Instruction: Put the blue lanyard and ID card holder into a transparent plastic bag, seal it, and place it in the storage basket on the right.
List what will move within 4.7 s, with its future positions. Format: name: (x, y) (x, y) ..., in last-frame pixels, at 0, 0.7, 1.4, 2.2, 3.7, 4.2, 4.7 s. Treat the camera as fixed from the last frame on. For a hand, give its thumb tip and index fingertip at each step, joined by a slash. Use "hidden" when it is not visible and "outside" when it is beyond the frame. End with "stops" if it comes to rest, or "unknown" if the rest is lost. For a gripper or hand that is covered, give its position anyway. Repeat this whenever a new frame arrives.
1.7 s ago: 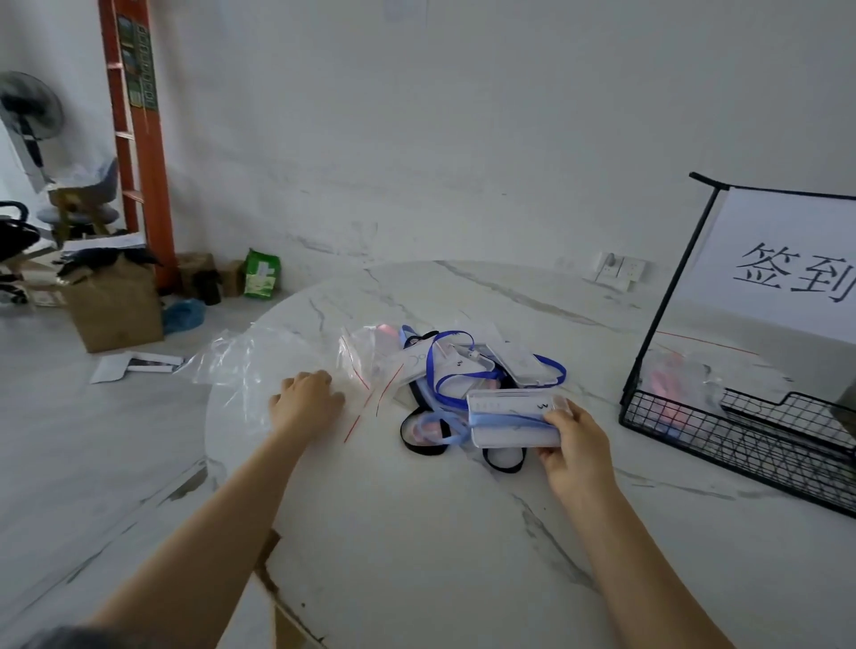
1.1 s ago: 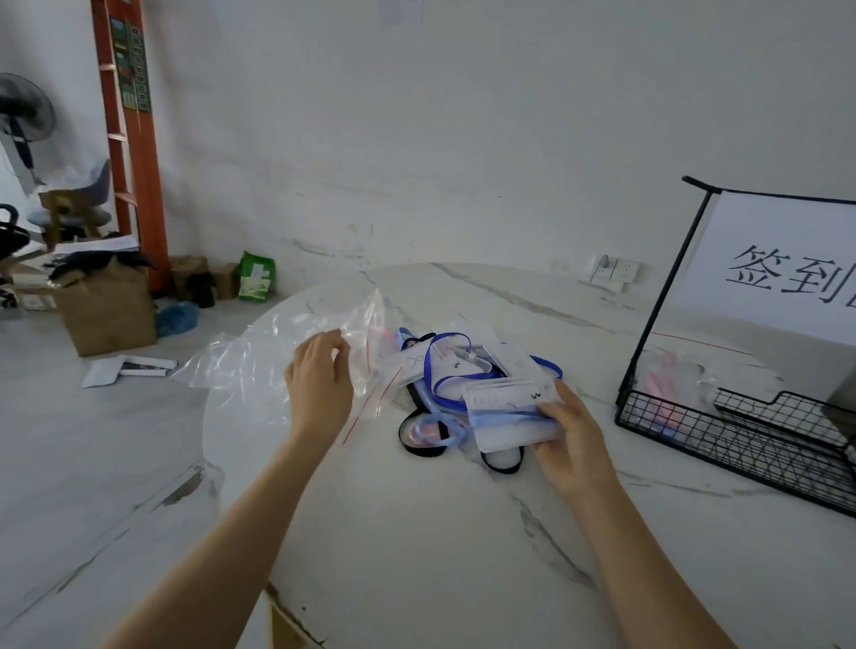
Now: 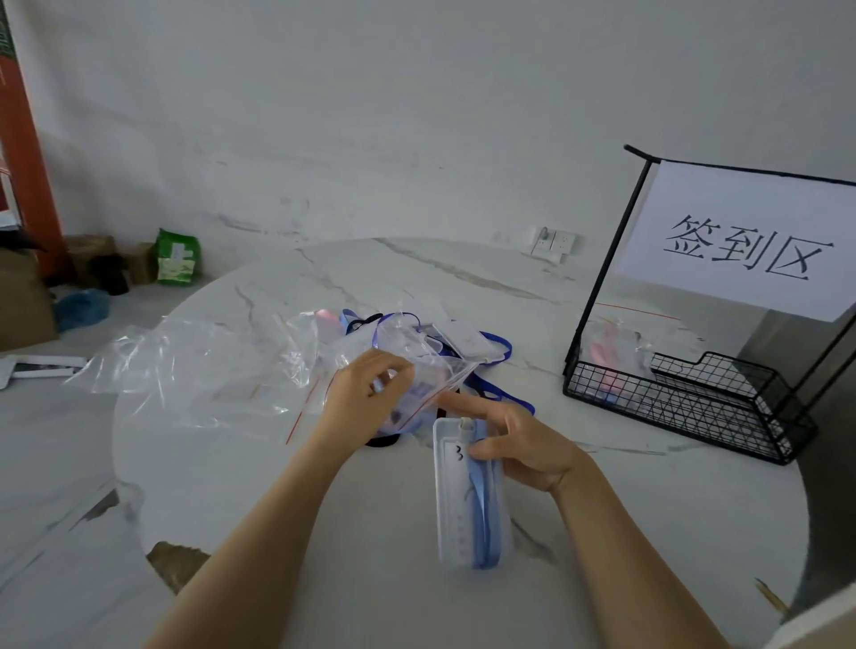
ID card holder with light blue lanyard: (468, 492) (467, 502) (478, 395) (466, 380) (424, 412) (446, 437) (452, 446)
transparent zip bag: (401, 372) (394, 365) (405, 365) (406, 381) (415, 428) (444, 420) (450, 413)
left hand: (402, 372)/(410, 373) (367, 355)/(374, 364) (400, 378)/(402, 401) (428, 389)/(451, 345) (426, 371)/(441, 372) (422, 346)/(447, 358) (422, 307)/(453, 326)
right hand: (461, 452)/(430, 401) (460, 464)/(427, 408) (508, 385)/(508, 380) (482, 375)/(489, 341) (470, 380)/(466, 375) (504, 349)/(504, 337) (516, 319)/(514, 309)

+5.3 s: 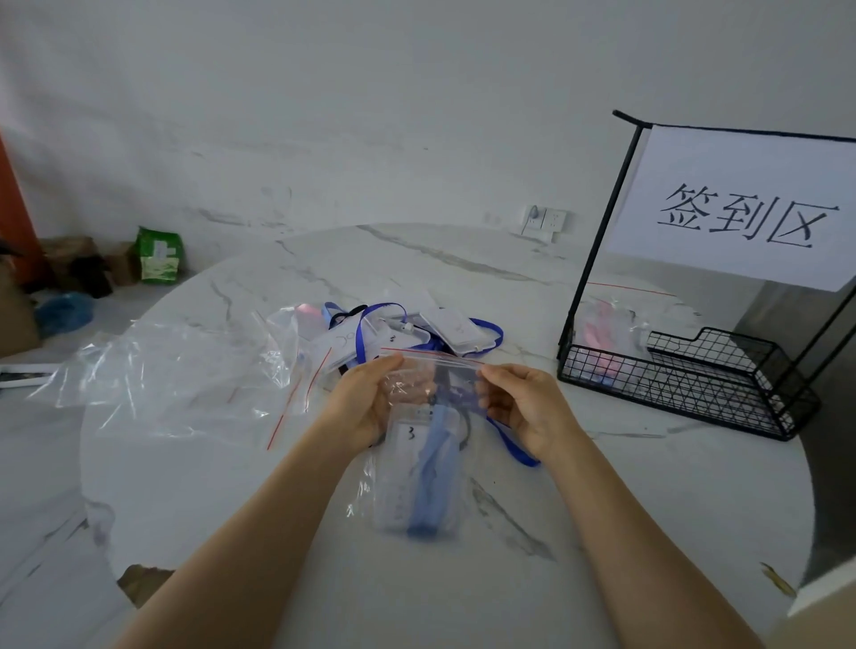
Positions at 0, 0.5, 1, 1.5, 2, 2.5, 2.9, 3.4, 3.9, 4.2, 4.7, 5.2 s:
ID card holder with light blue lanyard: (419, 471) (426, 480) (428, 484) (430, 484) (431, 489) (431, 490) (438, 485) (438, 489) (438, 497) stops
transparent zip bag: (419, 446) (423, 455) (424, 458) (425, 458) (428, 462) (429, 463) (438, 462) (436, 465) (435, 472) stops
left hand: (405, 360)/(422, 368) (415, 364)/(426, 370) (424, 374)/(429, 380) (422, 374)/(428, 380) (425, 377)/(433, 382) (429, 380)/(435, 384) (415, 375)/(422, 376) (411, 374)/(420, 377) (431, 392)/(435, 390) (439, 391)/(441, 395) (437, 388)/(441, 391) (432, 383)/(438, 386)
right hand: (478, 370)/(473, 375) (466, 376)/(465, 381) (474, 379)/(472, 386) (477, 384)/(474, 387) (467, 379)/(463, 390) (464, 387)/(466, 388) (470, 384)/(470, 387) (467, 387)/(467, 392) (458, 379)/(455, 394) (444, 389)/(444, 392) (448, 392)/(447, 395) (442, 386)/(433, 382)

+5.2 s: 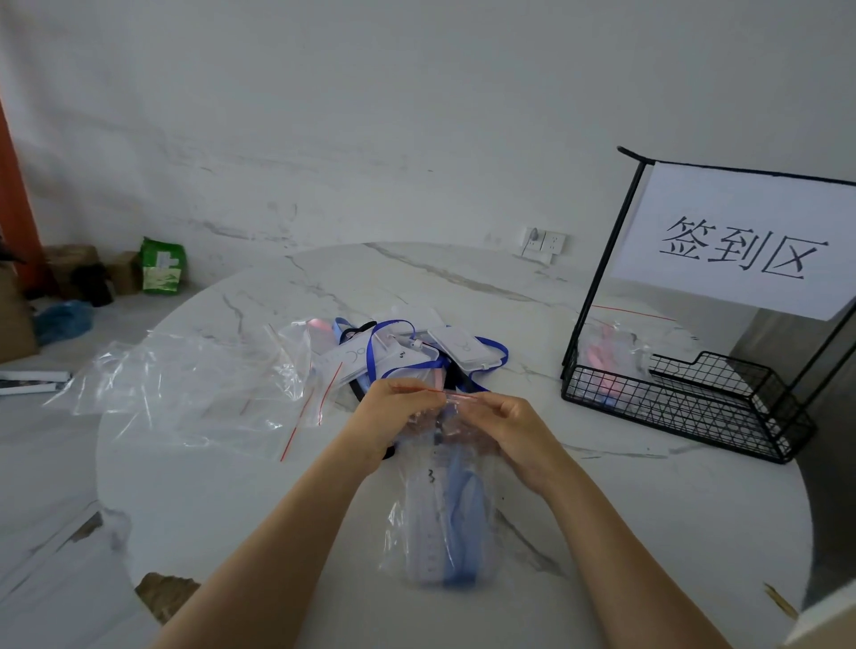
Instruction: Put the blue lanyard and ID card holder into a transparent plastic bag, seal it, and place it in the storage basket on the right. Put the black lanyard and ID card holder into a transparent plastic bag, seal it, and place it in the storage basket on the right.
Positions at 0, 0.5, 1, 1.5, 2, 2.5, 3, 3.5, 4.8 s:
ID card holder with light blue lanyard: (445, 514) (449, 516) (591, 451) (747, 366) (691, 355) (687, 383) (665, 385) (682, 387) (682, 387)
transparent zip bag: (443, 491) (444, 493) (577, 446) (745, 364) (697, 347) (682, 374) (658, 376) (677, 375) (677, 375)
left hand: (443, 400)/(450, 403) (432, 394)/(437, 403) (423, 397)/(434, 408) (418, 401)/(425, 417) (422, 401)/(426, 413) (425, 405)/(433, 414) (421, 402)/(430, 412) (408, 399)/(412, 420) (367, 392)/(362, 394)
right hand: (453, 403)/(445, 399) (440, 445)/(434, 439) (551, 408)/(548, 408) (769, 371)/(793, 372) (730, 324)/(725, 329) (675, 351)/(677, 353) (660, 353)/(664, 355) (695, 326)/(704, 315) (453, 376)/(467, 352)

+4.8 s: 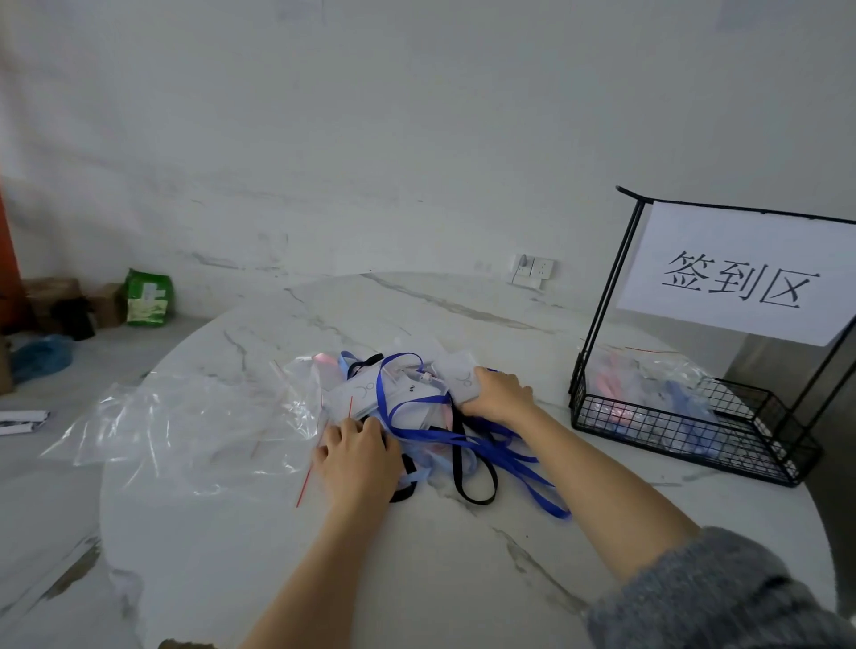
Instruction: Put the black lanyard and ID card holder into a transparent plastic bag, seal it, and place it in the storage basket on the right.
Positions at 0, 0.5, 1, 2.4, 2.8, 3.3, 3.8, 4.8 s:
ID card holder with black lanyard: (459, 377) (529, 308) (808, 85) (426, 365) (375, 390) (450, 416) (466, 445) (355, 405)
left hand: (379, 428)/(372, 430) (375, 426)/(367, 416) (422, 385)/(409, 363) (413, 368)/(426, 363) (371, 392)/(374, 382) (428, 399)/(437, 397) (453, 429)/(460, 438) (350, 414)/(356, 418)
right hand: (461, 408)/(474, 382) (564, 283)/(562, 273) outside (493, 396)/(479, 392) (479, 464)/(503, 497) (553, 378)/(530, 381) (547, 332)/(521, 312) (456, 486)/(480, 504)

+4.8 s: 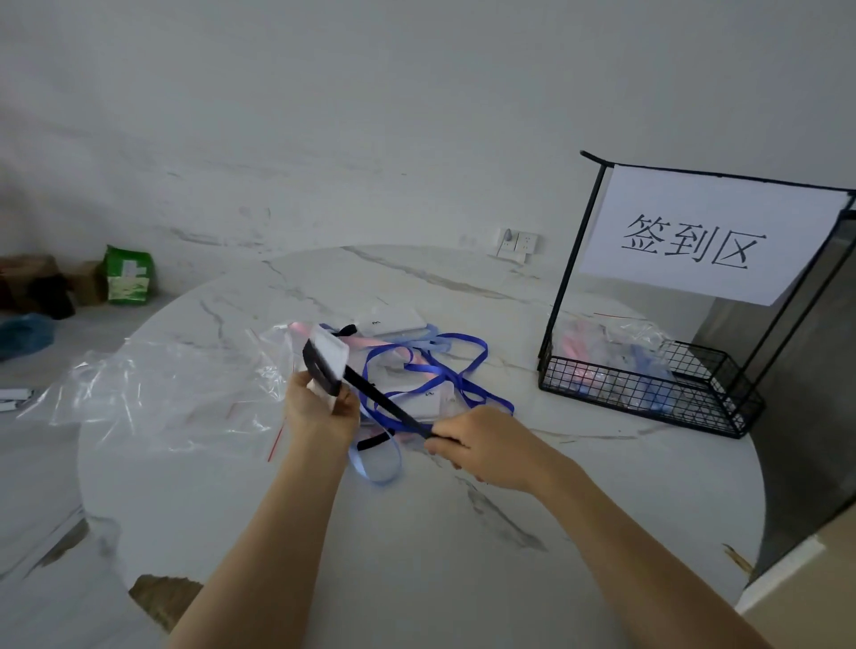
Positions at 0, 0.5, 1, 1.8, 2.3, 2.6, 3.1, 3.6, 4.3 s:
ID card holder with black lanyard: (325, 365) (385, 371) (433, 396) (444, 434) (454, 401) (476, 380) (448, 393) (450, 396) (471, 376)
transparent zip bag: hidden hidden hidden hidden (210, 386) (210, 386) (210, 386) (211, 379) (260, 354)
left hand: (323, 375)/(327, 378) (370, 359)/(360, 372) (424, 375)/(419, 390) (440, 380)/(449, 413) (407, 363)/(413, 398) (407, 351)/(409, 376) (195, 378)/(150, 350) (230, 399)/(226, 390) (254, 347)/(253, 346)
right hand: (420, 437)/(444, 454) (430, 409)/(448, 417) (447, 364)/(458, 371) (461, 405)/(440, 365) (472, 379)/(468, 371) (505, 369)/(507, 370) (479, 367)/(476, 366) (477, 373)/(476, 367) (491, 368)/(490, 364)

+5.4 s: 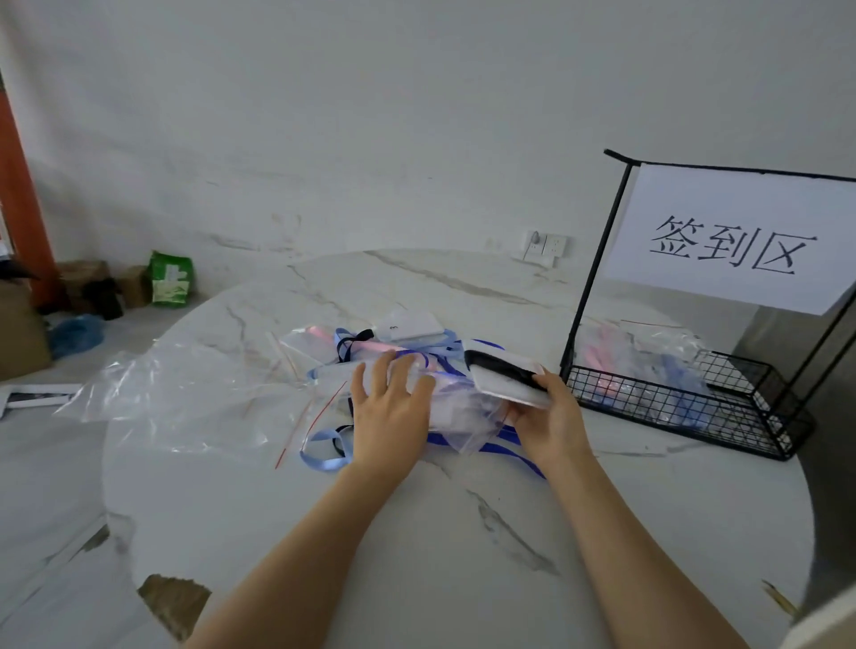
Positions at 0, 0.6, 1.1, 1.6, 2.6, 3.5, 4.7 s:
ID card holder with black lanyard: (506, 373) (495, 375) (485, 380) (464, 388) (476, 385) (486, 392) (484, 389)
transparent zip bag: (448, 404) (427, 389) (423, 392) (407, 383) (410, 404) (419, 396) (412, 397)
left hand: (401, 414)/(416, 389) (468, 410)/(455, 405) (428, 398)/(427, 402) (448, 401)/(447, 400) (414, 375)/(422, 407) (406, 365)/(414, 371) (418, 389)/(418, 396)
right hand: (526, 371)/(518, 364) (522, 363)/(507, 354) (511, 366)/(499, 354) (494, 379)/(494, 354) (500, 372)/(492, 354) (514, 380)/(490, 354) (523, 371)/(526, 346)

